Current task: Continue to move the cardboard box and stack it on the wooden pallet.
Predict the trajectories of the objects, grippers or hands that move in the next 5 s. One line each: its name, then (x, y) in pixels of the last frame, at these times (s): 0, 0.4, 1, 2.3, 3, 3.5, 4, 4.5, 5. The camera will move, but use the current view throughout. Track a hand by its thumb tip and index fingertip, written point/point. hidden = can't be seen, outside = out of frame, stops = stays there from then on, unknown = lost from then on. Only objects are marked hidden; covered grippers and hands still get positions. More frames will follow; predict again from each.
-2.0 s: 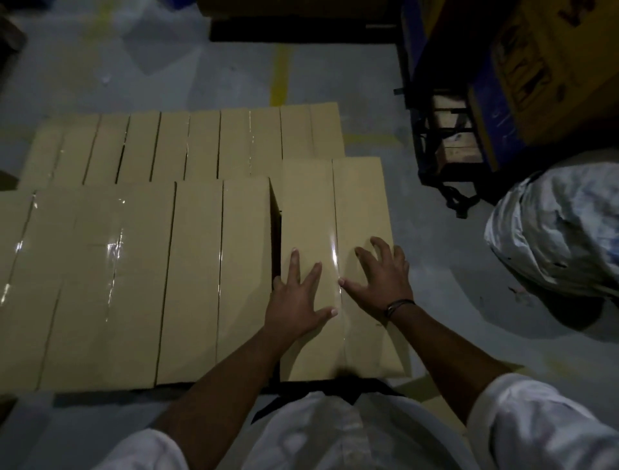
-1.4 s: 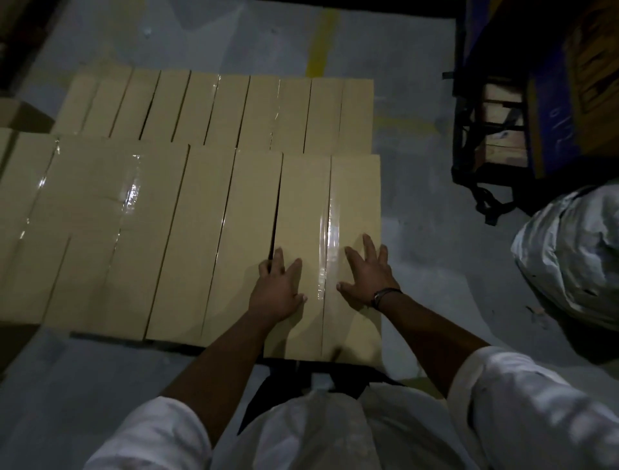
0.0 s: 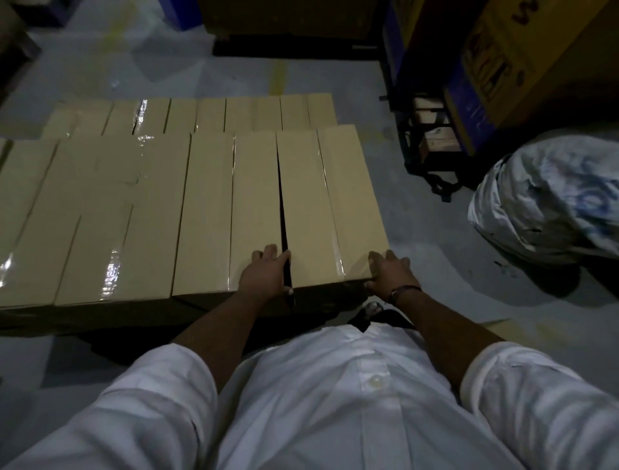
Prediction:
plain taped cardboard box: (331, 205) (326, 204) (327, 204) (325, 202) (312, 201) stops
plain taped cardboard box: (495, 328) (495, 328) (495, 328) (495, 328) (495, 328) (495, 328) (520, 380) (513, 377) (545, 363)
left hand: (291, 292)/(286, 250) (292, 292)/(284, 248) (291, 290)/(285, 249) (319, 264)/(303, 234) (452, 334)/(434, 308) (504, 377)/(484, 355) (465, 371)/(466, 350) (463, 371)/(464, 346) (495, 354)/(494, 339)
right hand: (367, 284)/(373, 256) (369, 282)/(370, 259) (377, 286)/(378, 267) (368, 272)/(394, 257) (498, 379)/(518, 382) (529, 432)/(544, 443) (486, 399)/(503, 413) (482, 387)/(500, 402) (499, 374)/(526, 388)

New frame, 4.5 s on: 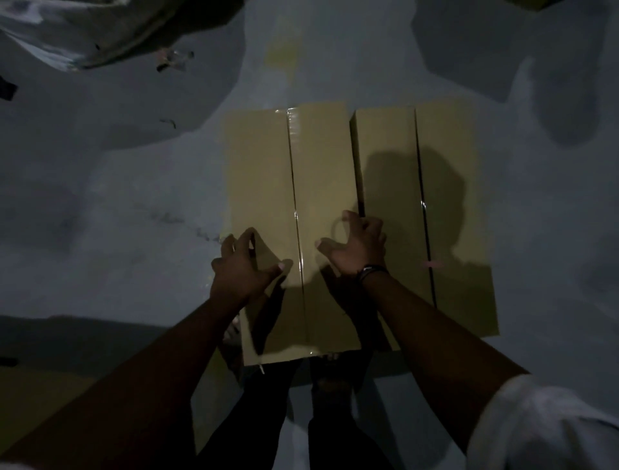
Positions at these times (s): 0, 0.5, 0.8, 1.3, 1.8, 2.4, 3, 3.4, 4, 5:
plain taped cardboard box: (297, 231) (277, 237) outside hidden hidden hidden hidden hidden hidden hidden
left hand: (285, 263)/(251, 230) (244, 243)/(218, 221) unknown
right hand: (317, 241)/(344, 215) (290, 244)/(328, 194) outside unknown

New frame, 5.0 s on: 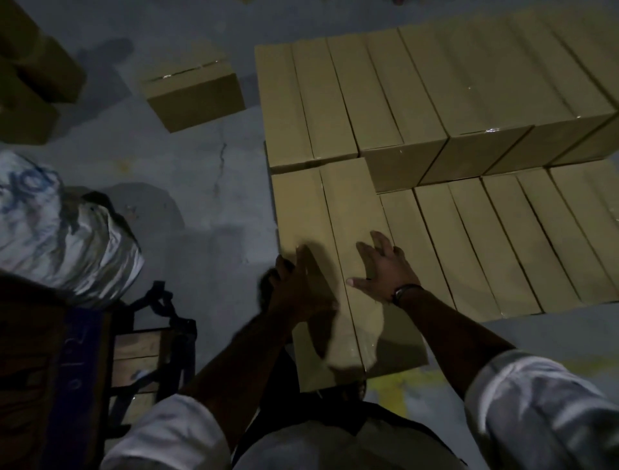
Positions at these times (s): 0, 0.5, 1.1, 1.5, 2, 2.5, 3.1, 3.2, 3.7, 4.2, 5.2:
plain taped cardboard box: (340, 269) (337, 264) (336, 263) (332, 247) (331, 242) (327, 242) (333, 239) (336, 238) (349, 239) (357, 235) (349, 240)
left hand: (344, 306)/(302, 246) (334, 296)/(300, 240) (329, 294)/(300, 240) (332, 336)/(308, 280) (336, 383)/(315, 308) (317, 363)/(308, 318) (311, 359)/(306, 308) (314, 358)/(307, 308) (300, 327)/(283, 316) (308, 330)/(292, 313) (301, 338)/(285, 310)
right hand: (349, 282)/(360, 243) (349, 270)/(357, 235) (350, 269)/(357, 236) (368, 317)/(370, 279) (380, 361)/(391, 298) (379, 359)/(383, 300) (379, 353)/(382, 299) (381, 351)/(384, 297) (339, 320)/(350, 282) (349, 305)/(376, 275) (354, 319)/(376, 277)

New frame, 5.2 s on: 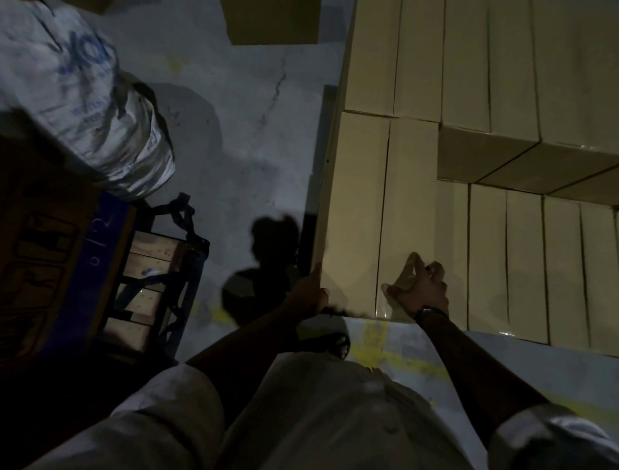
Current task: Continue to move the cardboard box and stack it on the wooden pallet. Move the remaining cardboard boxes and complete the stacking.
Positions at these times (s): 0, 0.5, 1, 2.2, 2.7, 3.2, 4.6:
plain taped cardboard box: (382, 215) (384, 214) (387, 217) (380, 215) (378, 197) stops
left hand: (325, 289)/(316, 258) (324, 277)/(316, 260) (324, 282)/(323, 271) (270, 223)/(272, 207) unknown
right hand: (383, 288)/(416, 256) (377, 270)/(406, 245) (318, 303)/(320, 251) (302, 216)/(322, 187) (233, 116)/(263, 103) (209, 32)/(239, 32) outside

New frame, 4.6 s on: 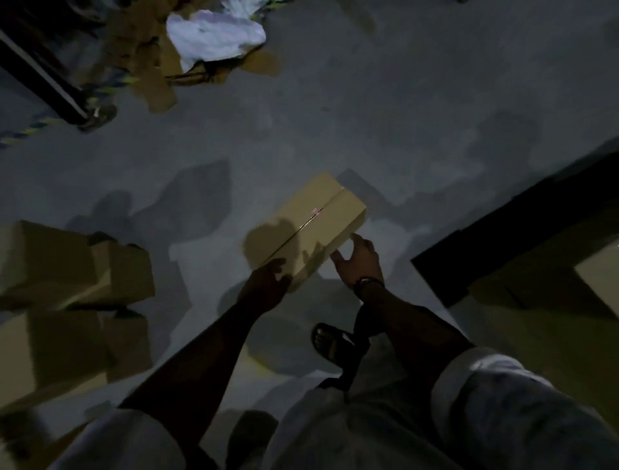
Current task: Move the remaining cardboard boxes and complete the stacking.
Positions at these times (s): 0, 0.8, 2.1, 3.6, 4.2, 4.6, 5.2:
taped cardboard box with pink mark: (305, 229) (305, 229) (403, 229) hidden hidden hidden hidden
left hand: (291, 275)/(283, 259) (279, 220)/(282, 213) (396, 215)/(410, 156) unknown
right hand: (331, 250)/(352, 237) (315, 224)/(335, 224) (413, 222)/(463, 227) unknown

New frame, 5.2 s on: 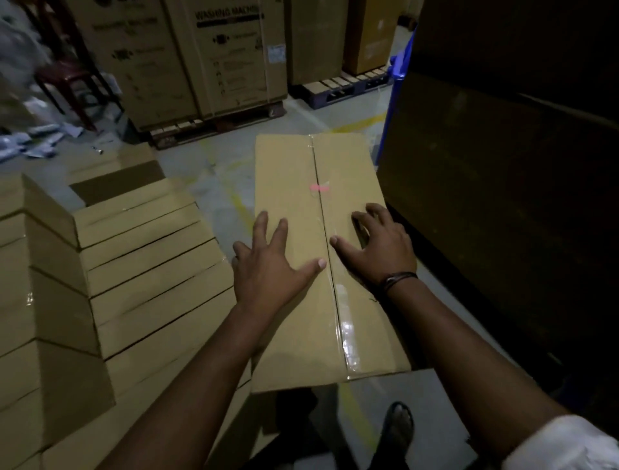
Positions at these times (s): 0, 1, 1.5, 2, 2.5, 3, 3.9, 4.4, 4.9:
taped cardboard box with pink mark: (327, 254) (329, 176) (265, 172) (230, 194) (204, 227) (184, 265) (159, 305) (157, 314) (159, 312)
left hand: (324, 257)/(283, 216) (331, 173)/(287, 160) (269, 171)/(223, 173) (234, 191)/(196, 213) (221, 221)/(184, 255) (206, 256)/(173, 299) (208, 284)/(161, 326) (202, 303)/(161, 342) (209, 303)/(176, 328)
right hand: (335, 237)/(355, 215) (329, 161)/(330, 147) (263, 162)/(260, 151) (223, 186)/(207, 179) (199, 219)/(176, 217) (176, 257)/(152, 256) (170, 292)/(143, 297) (168, 297)/(143, 303) (189, 287)/(157, 295)

